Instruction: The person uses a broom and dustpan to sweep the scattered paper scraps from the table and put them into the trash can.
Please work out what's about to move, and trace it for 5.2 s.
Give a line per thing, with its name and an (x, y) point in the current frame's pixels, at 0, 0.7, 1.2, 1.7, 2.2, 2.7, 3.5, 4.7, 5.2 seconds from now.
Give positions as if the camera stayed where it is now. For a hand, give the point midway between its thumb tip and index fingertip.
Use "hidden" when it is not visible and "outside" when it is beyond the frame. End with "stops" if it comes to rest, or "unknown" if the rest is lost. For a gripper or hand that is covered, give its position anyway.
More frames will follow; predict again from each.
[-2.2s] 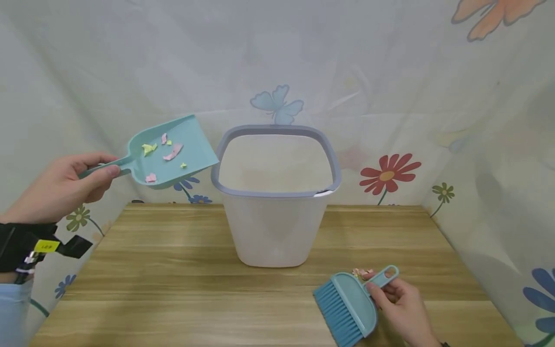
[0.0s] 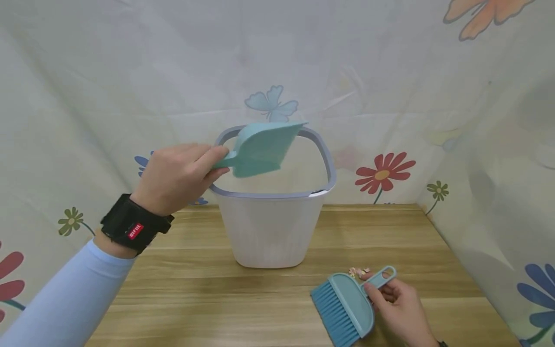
light blue dustpan: (260, 148) (197, 157) (207, 252) (245, 303) (272, 315) (286, 310) (300, 308) (275, 312) (275, 311)
small blue hand broom: (349, 305) (349, 304) (350, 303) (351, 303) (379, 268) (373, 254) (329, 285) (329, 278) (311, 297)
pink, green and blue paper scraps: (359, 273) (359, 273) (359, 273) (359, 273) (359, 273) (359, 273) hidden (271, 319) (270, 318)
left hand: (231, 162) (165, 186) (169, 261) (215, 302) (247, 313) (260, 312) (271, 317) (250, 321) (250, 318)
right hand: (366, 277) (365, 277) (368, 276) (370, 275) (397, 249) (376, 254) (332, 292) (329, 275) (326, 268)

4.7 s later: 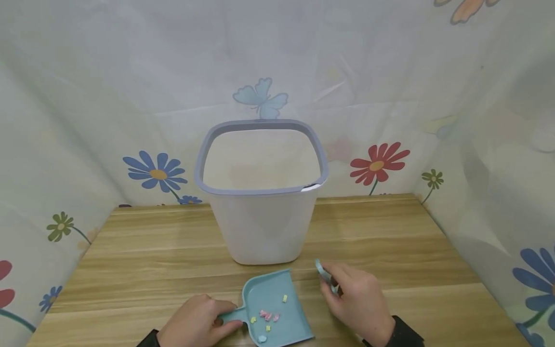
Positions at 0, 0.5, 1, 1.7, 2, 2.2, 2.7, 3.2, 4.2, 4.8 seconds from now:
light blue dustpan: (272, 309) (272, 309) (259, 306) (164, 261) (131, 204) (162, 164) (232, 138) (248, 144) (219, 127) (159, 181)
small blue hand broom: (325, 274) (307, 294) (356, 292) (363, 295) (361, 296) stops
pink, green and blue paper scraps: (268, 317) (268, 316) (252, 313) (153, 271) (119, 217) (145, 184) (221, 161) (240, 171) hidden hidden
left hand: (247, 320) (247, 317) (234, 302) (121, 257) (93, 212) (121, 182) (201, 155) (218, 160) (190, 156) (126, 214)
right hand: (325, 271) (322, 264) (375, 263) stops

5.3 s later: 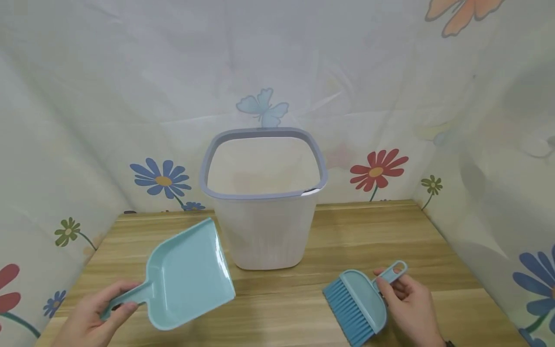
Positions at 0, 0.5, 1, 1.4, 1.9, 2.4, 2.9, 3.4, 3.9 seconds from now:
light blue dustpan: (186, 276) (246, 316) (282, 316) (277, 312) (295, 309) (294, 308) (293, 308) (226, 295) (160, 282)
small blue hand broom: (360, 302) (358, 301) (327, 289) (294, 297) (285, 305) (290, 306) (289, 305) (221, 292) (158, 280)
left hand: (152, 288) (215, 323) (256, 326) (268, 333) stops
right hand: (377, 270) (372, 271) (332, 275) (286, 305) (261, 332) (267, 331) (267, 329) (317, 286) (368, 243)

